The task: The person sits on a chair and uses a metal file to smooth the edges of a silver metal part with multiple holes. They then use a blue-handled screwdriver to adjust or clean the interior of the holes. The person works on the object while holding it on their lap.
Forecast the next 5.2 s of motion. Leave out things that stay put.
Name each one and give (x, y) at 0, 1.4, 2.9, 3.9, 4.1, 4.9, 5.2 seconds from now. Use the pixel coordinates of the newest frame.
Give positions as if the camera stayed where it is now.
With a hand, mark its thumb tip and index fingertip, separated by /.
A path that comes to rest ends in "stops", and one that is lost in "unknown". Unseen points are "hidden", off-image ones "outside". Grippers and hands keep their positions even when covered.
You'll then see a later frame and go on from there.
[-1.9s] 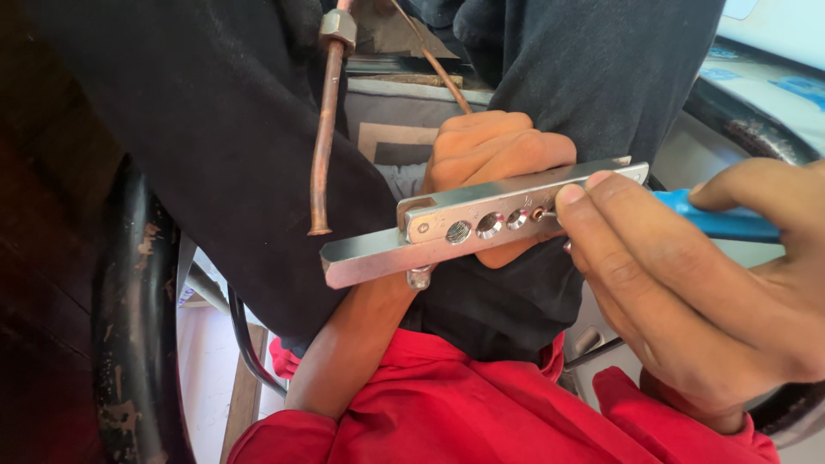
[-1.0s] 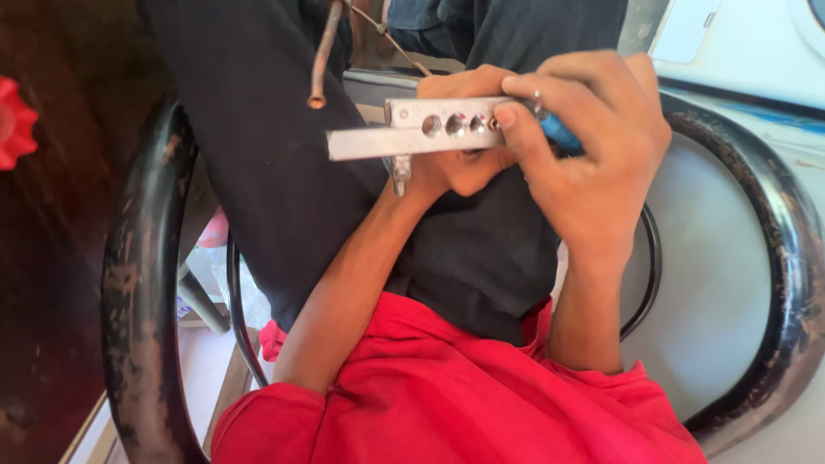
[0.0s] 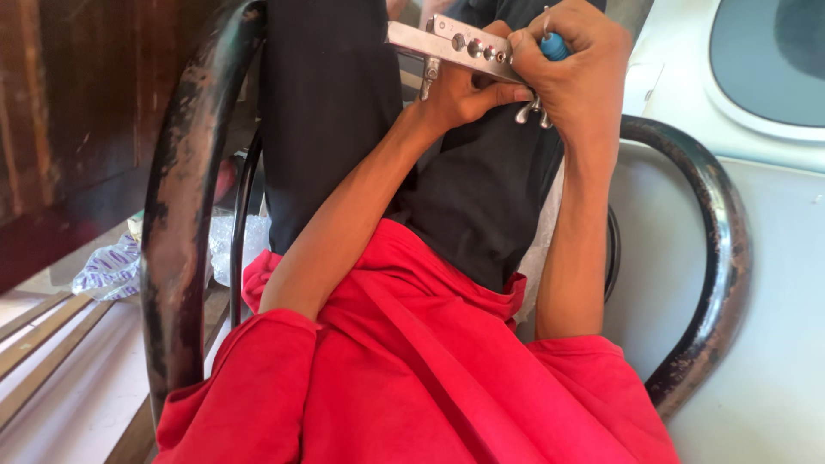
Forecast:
silver flaring bar with holes: (467, 48) (472, 38) (465, 30) (445, 53) stops
blue-handled deburring tool: (553, 46) (559, 37) (551, 62) (519, 67) (526, 76) (521, 79) (518, 86)
left hand: (528, 99)/(510, 77) (526, 87)/(505, 61) (527, 78)/(516, 60) (509, 115)/(497, 89) (513, 123)/(499, 104) (507, 114)/(500, 94) (503, 107)/(495, 88)
right hand: (522, 40)/(530, 47) (519, 28)/(527, 39) (508, 52)/(519, 35) (490, 77)/(502, 71) (492, 86)/(505, 80) (484, 80)/(496, 74) (480, 78)/(497, 74)

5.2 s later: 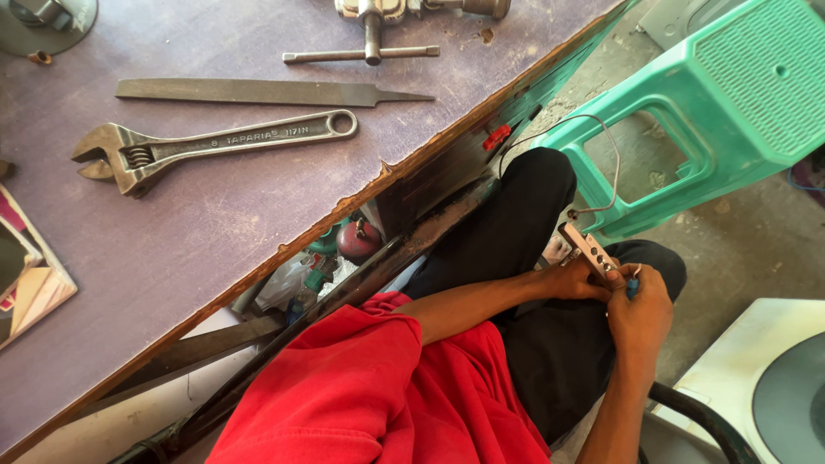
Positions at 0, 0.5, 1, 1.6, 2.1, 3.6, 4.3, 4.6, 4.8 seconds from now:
silver flaring bar with holes: (593, 254) (592, 255) (591, 254) (580, 263) (578, 256) (588, 294) (590, 293) (571, 279) (564, 264)
blue-handled deburring tool: (632, 286) (627, 289) (615, 289) (631, 305) (647, 306) (636, 309) (626, 326) (623, 357) (615, 353)
bent copper tube with flare nuts: (617, 165) (610, 160) (600, 159) (615, 182) (614, 195) (595, 221) (605, 209) (596, 193) (603, 186)
left hand: (613, 299)/(613, 286) (610, 301)/(613, 289) (607, 293)/(623, 280) (586, 294)/(595, 278) (582, 279)/(581, 260) (581, 290)/(594, 278) (592, 314)/(602, 292) (582, 303)/(586, 284) (577, 292)/(578, 271)
right hand: (611, 269)/(621, 274) (608, 271)/(618, 276) (602, 274)/(613, 277) (617, 285)/(620, 287) (634, 283)/(636, 285) (618, 302)/(637, 280) (610, 313)/(637, 294) (653, 332)/(654, 319) (643, 327)/(642, 316)

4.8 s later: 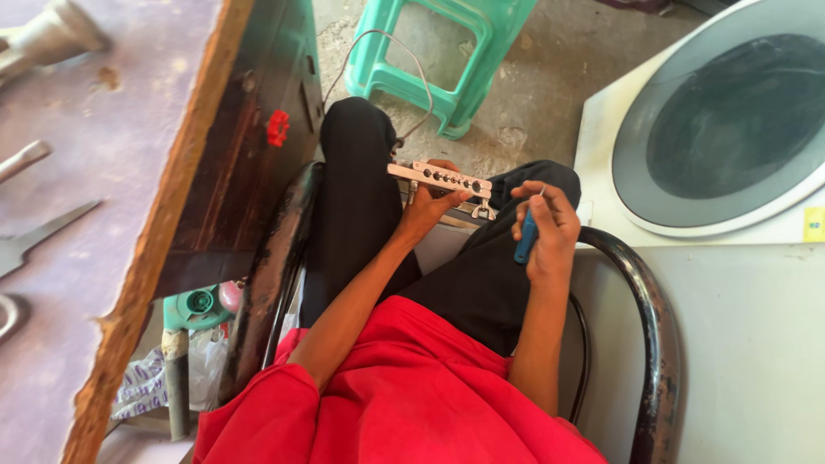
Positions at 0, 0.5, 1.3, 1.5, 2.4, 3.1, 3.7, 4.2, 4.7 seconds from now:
silver flaring bar with holes: (442, 178) (440, 182) (481, 205) (511, 180) (486, 184) (504, 191) (504, 192) stops
blue-handled deburring tool: (527, 235) (513, 219) (505, 190) (500, 190) (503, 188) (499, 189) (499, 190) (499, 185) (498, 183)
bent copper tube with flare nuts: (424, 80) (433, 89) (416, 100) (423, 97) (418, 100) (418, 111) stops
left hand: (468, 196)/(458, 175) (465, 198)/(453, 175) (514, 204)/(514, 171) (515, 183)/(516, 166) (526, 191)/(501, 161) (523, 189)/(522, 173) (524, 192)/(521, 174) (526, 196)/(524, 180) (528, 194)/(525, 180)
right hand: (535, 197)/(528, 186) (521, 207)/(520, 179) (503, 187)/(500, 170) (503, 185)/(499, 169) (504, 181)/(500, 167) (502, 179)/(497, 165) (501, 180)/(496, 166) (503, 176)/(498, 161) (501, 173)/(497, 159)

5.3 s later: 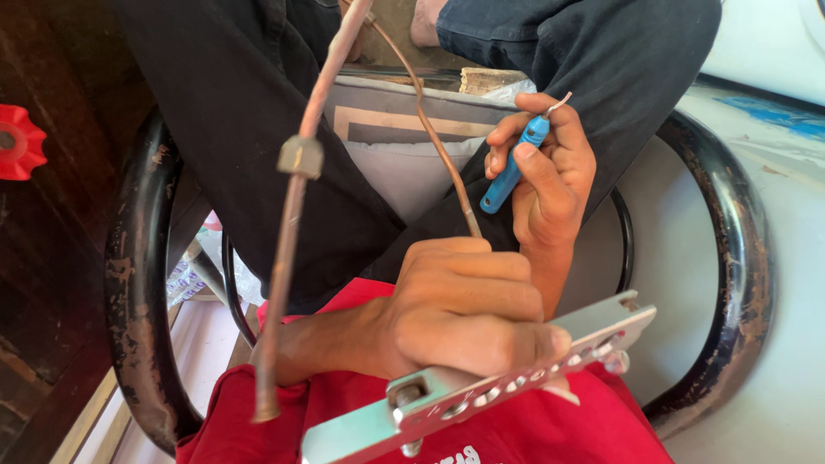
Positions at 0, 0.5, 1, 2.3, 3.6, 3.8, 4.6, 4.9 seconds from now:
silver flaring bar with holes: (487, 389) (499, 381) (499, 383) (446, 224) (448, 185) (449, 185) (450, 190) (455, 190)
blue-handled deburring tool: (517, 161) (506, 157) (509, 160) (537, 277) (511, 229) (511, 224) (507, 216) (513, 215)
bent copper tube with flare nuts: (318, 97) (345, 96) (358, 94) (339, 156) (351, 115) (354, 112) (359, 121) (364, 121)
left hand: (556, 371)/(552, 342) (583, 366)/(565, 333) (574, 369)/(564, 336) (486, 271)/(453, 215) (476, 228)/(454, 186) (476, 221)/(455, 185) (496, 249)/(457, 183) (498, 243)/(460, 182)
right hand: (525, 146)/(523, 104) (514, 145)/(512, 98) (519, 147)/(520, 98) (519, 283)/(534, 243) (505, 235)/(533, 236) (507, 232)/(534, 231) (501, 227)/(536, 225) (504, 227)/(545, 234)

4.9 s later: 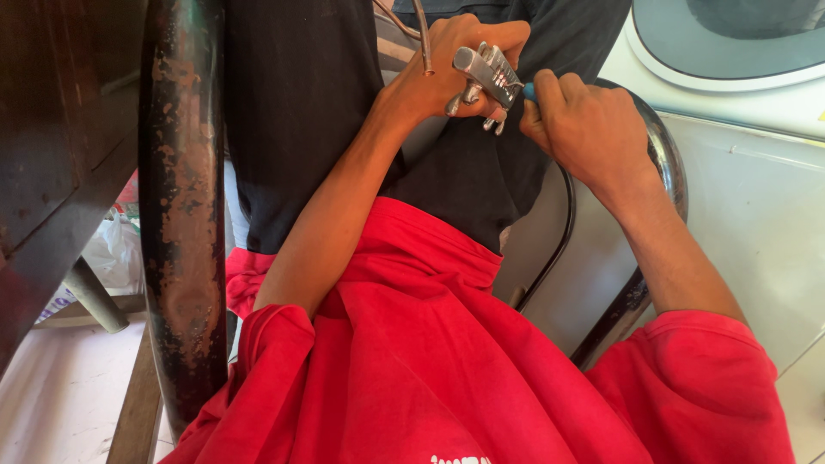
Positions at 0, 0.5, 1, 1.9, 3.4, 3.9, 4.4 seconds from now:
silver flaring bar with holes: (489, 75) (488, 73) (489, 69) (478, 47) (470, 36) (463, 33) (470, 48)
blue-handled deburring tool: (528, 92) (525, 87) (523, 88) (522, 74) (519, 63) (524, 73) (526, 67)
bent copper tube with flare nuts: (423, 26) (422, 26) (427, 26) (399, 11) hidden (370, 9) outside
left hand: (522, 114)/(493, 66) (522, 115)/(494, 64) (509, 107)/(496, 62) (508, 80)/(494, 47) (503, 81)/(492, 36) (501, 79)/(487, 35) (504, 84)/(488, 51)
right hand: (522, 106)/(554, 96) (524, 99)/(559, 86) (520, 104)/(554, 101) (516, 93)/(540, 75) (518, 74)/(539, 58) (514, 81)/(511, 65) (513, 78)/(540, 75)

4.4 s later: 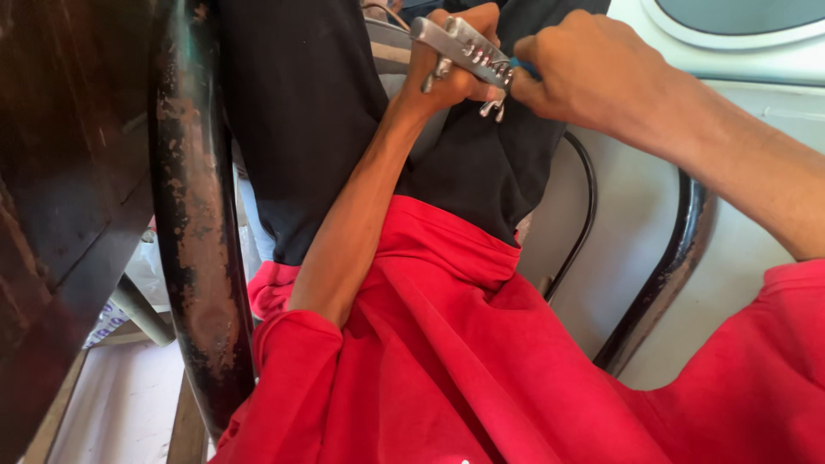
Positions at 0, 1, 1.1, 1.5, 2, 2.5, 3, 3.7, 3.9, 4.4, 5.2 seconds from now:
silver flaring bar with holes: (464, 52) (444, 51) (443, 56) (456, 99) (458, 112) (458, 110) (472, 121) (466, 80) (463, 74) stops
blue-handled deburring tool: (521, 64) (581, 93) (579, 94) (566, 129) (558, 142) (568, 171) (570, 154) (540, 80) (535, 79) (552, 57) (544, 63)
bent copper tube with flare nuts: (387, 12) outside outside outside outside outside outside outside outside stops
left hand: (501, 83)/(481, 52) (495, 78)/(471, 36) (494, 85)/(470, 36) (507, 107)/(489, 71) (501, 109)/(486, 85) (508, 111)/(485, 83) (511, 114)/(496, 94) (524, 89)/(498, 53) (524, 77)/(497, 47) (523, 75)/(495, 40) (516, 69)/(492, 35)
right hand: (508, 76)/(536, 70) (602, 60)/(572, 66) (597, 67)/(568, 74) (585, 113)/(551, 127) (558, 157)/(564, 134) (584, 166)/(549, 173) (561, 168)/(574, 149) (524, 81)/(538, 55) (518, 83)/(529, 55) (517, 70)/(517, 42) (513, 77)/(512, 47)

